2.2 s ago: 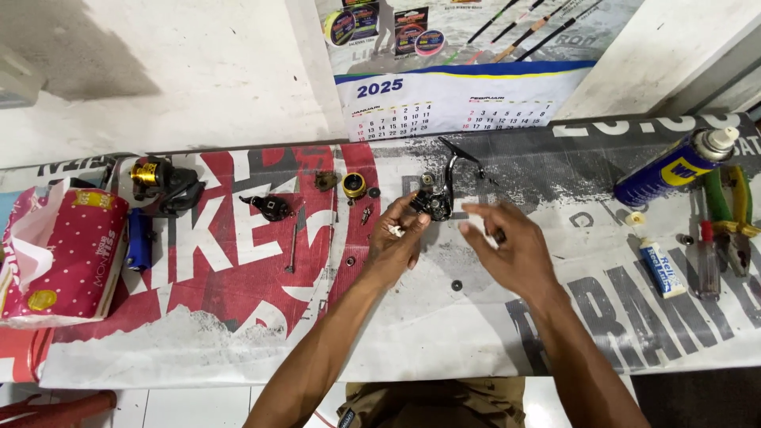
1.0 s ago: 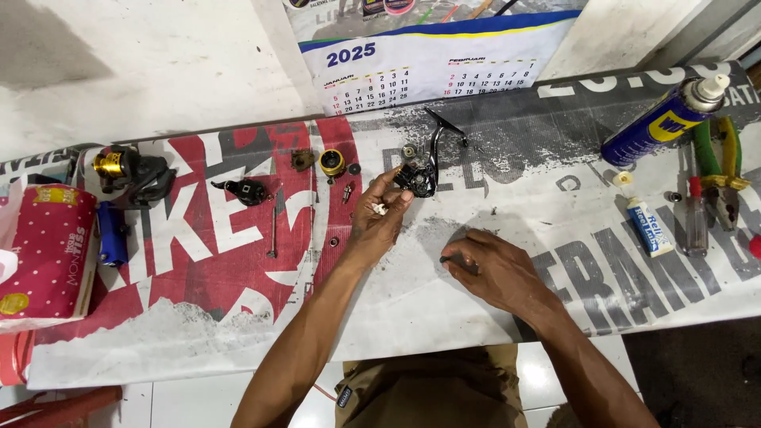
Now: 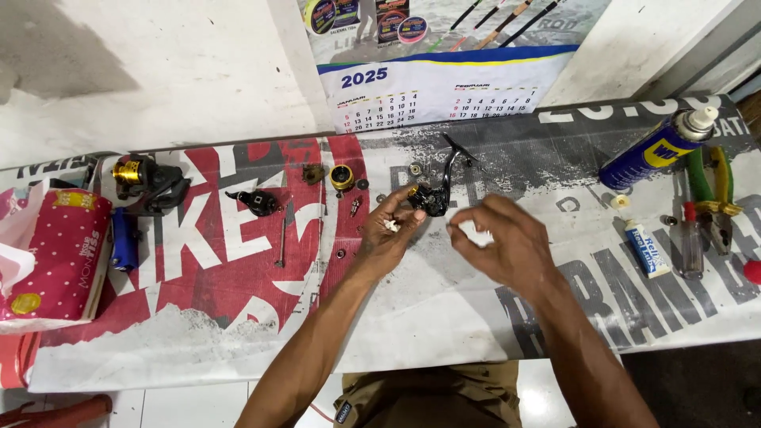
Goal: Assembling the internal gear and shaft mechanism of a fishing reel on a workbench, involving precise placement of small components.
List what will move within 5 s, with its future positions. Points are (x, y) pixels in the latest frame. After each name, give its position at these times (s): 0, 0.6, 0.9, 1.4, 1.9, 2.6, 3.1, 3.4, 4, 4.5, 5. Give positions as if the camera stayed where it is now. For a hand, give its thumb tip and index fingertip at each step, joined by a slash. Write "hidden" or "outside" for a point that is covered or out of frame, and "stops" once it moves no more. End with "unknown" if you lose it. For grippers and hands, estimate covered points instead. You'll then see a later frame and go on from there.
small round metal gear with shaft: (449, 226) (435, 206) stops
right hand: (457, 233)/(457, 225) (440, 213)/(441, 202) (439, 213)/(439, 206) (439, 211)/(441, 208) (439, 221)/(432, 201) (439, 217)/(430, 202) (441, 213)/(432, 206) stops

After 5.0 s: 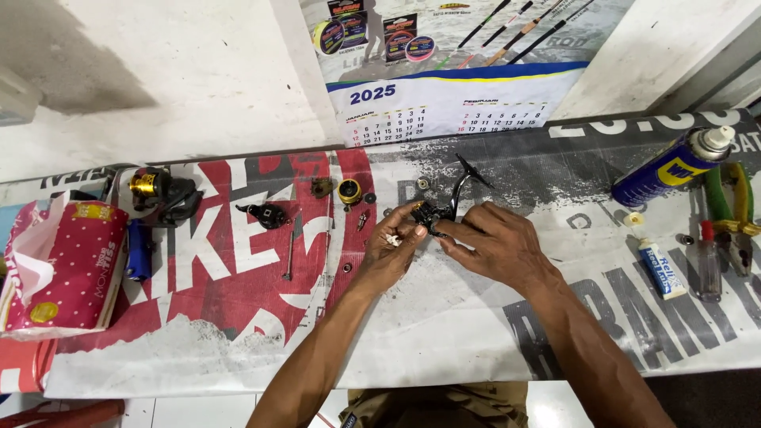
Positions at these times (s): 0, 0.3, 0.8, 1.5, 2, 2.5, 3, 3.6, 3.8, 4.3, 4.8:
small round metal gear with shaft: (435, 228) (434, 227) (436, 227) (435, 228) (437, 229) (435, 228) (434, 227) (435, 227) (434, 227) (437, 228) (477, 218)
right hand: (443, 231)/(436, 229) (443, 231)/(439, 227) (443, 230)/(440, 227) (442, 231)/(436, 228) (444, 232)/(438, 228) (444, 231)/(437, 228) (446, 230)/(447, 240) (442, 231)/(464, 247) (445, 231)/(460, 245) (440, 232)/(447, 232) (470, 221)/(465, 215)

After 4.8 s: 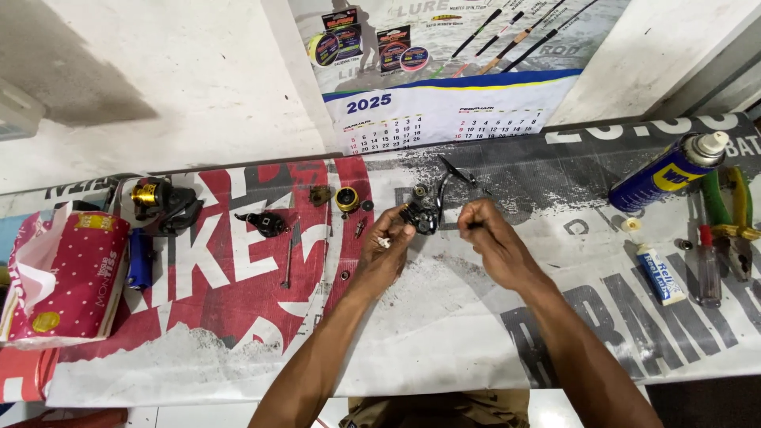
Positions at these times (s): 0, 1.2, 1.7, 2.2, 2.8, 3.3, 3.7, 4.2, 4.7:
small round metal gear with shaft: (473, 225) (464, 229) (462, 229) (461, 227) (458, 238) (456, 241) (454, 247) (449, 238) (431, 228)
right hand: (466, 228)/(462, 222) (464, 245)/(456, 198) (456, 242)/(453, 221) (460, 237)/(454, 216) (457, 250)/(455, 230) (451, 255)/(458, 235) (450, 257)/(451, 237) (448, 247)/(445, 226) (434, 235)/(436, 222)

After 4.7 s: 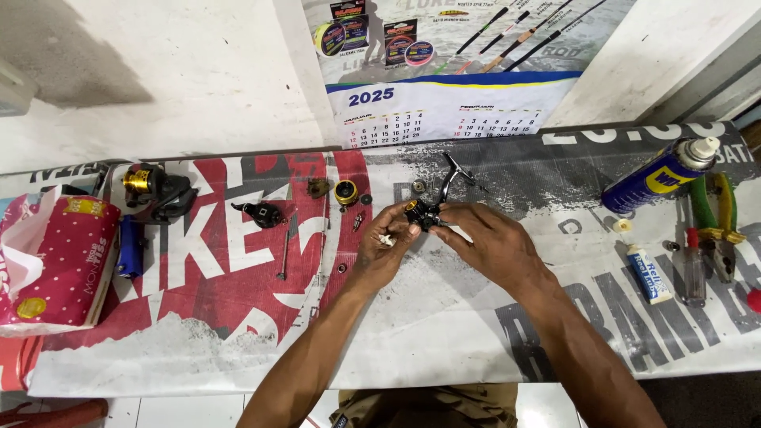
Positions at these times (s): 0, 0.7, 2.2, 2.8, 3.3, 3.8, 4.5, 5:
small round metal gear with shaft: (434, 221) hidden (423, 219) (421, 214) (423, 212) (421, 211) (419, 215) (418, 221)
right hand: (436, 228)/(439, 215) (434, 227)/(429, 218) (432, 217)/(424, 208) (429, 209)/(426, 202) (425, 228)/(423, 226) (420, 232)/(429, 216) (431, 214)/(427, 209) (424, 222)/(422, 219)

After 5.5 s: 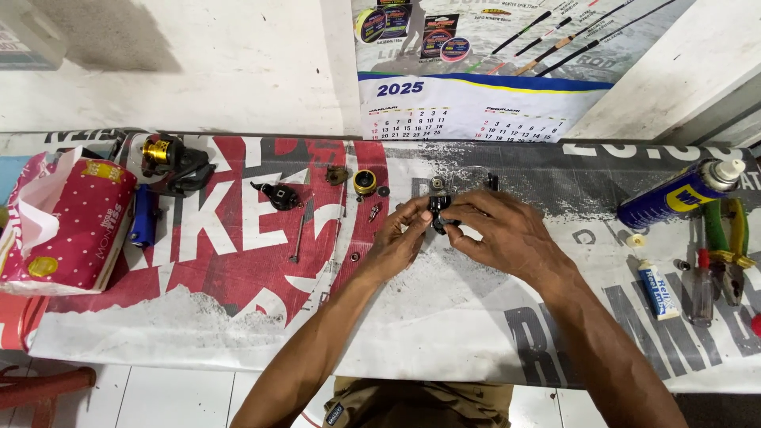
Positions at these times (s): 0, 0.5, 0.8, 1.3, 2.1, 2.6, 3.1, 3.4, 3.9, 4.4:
black fishing reel body: (439, 208) (440, 212) (440, 214) (439, 215) (443, 219) (451, 224) (458, 245) (449, 256) (443, 264) (441, 262)
small round metal gear with shaft: (446, 221) (448, 225) (449, 227) (446, 229) (467, 227) (493, 243) (508, 270) (498, 276) stops
small crumpled tissue wad: (401, 227) (405, 229) (408, 233) (409, 231) (407, 229) (411, 234) (416, 256) (409, 273) (403, 281) (403, 280)
left hand: (426, 218)/(439, 206) (433, 233)/(437, 203) (436, 235)/(438, 208) (434, 237)/(434, 208) (434, 231)/(431, 208) (436, 238)/(440, 213) (440, 256)/(445, 227) (433, 267)/(444, 244) (419, 269)/(436, 252) (419, 269)/(434, 251)
right hand: (447, 222)/(447, 219) (448, 226)/(449, 223) (447, 227)/(450, 223) (446, 230)/(448, 226) (467, 233)/(473, 224) (497, 250)/(503, 237) (512, 278)/(515, 258) (505, 286)/(506, 265) stops

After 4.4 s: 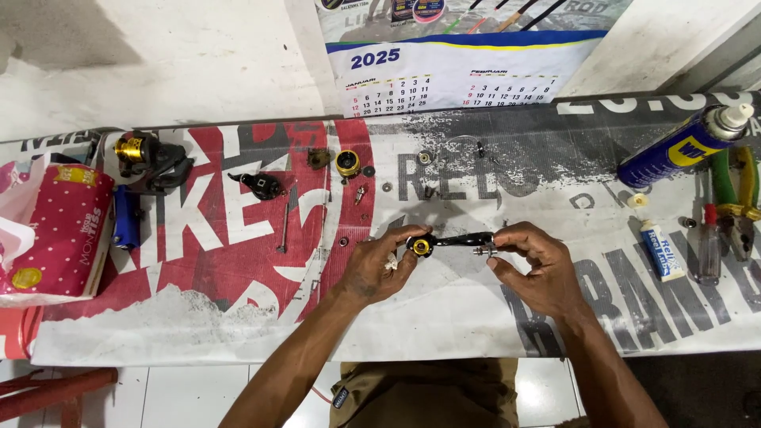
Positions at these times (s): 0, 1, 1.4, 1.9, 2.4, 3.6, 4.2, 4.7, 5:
black fishing reel body: (429, 243) (429, 231) (414, 227) (418, 229) (417, 228) (416, 223) (442, 226) (422, 223) (421, 225)
small round metal gear with shaft: (485, 251) (481, 242) (482, 241) (476, 246) (477, 240) stops
small crumpled tissue wad: (391, 264) (391, 255) (380, 243) (381, 244) (381, 243) (375, 239) hidden hidden hidden
left hand: (408, 251)/(421, 232) (411, 246)/(421, 220) (405, 241)/(403, 215) (407, 242)/(409, 221) (407, 241)/(409, 219) (408, 237)/(402, 216) (410, 253)/(413, 227) (399, 236)/(402, 222) (401, 227)/(401, 219)
right hand: (493, 260)/(496, 244) (487, 250)/(487, 231) (488, 251)/(486, 234) (480, 253)/(479, 234) (484, 249)/(477, 231) (472, 234)/(469, 208) (305, 255)/(299, 251) (290, 247)/(291, 244) (273, 242)/(289, 256)

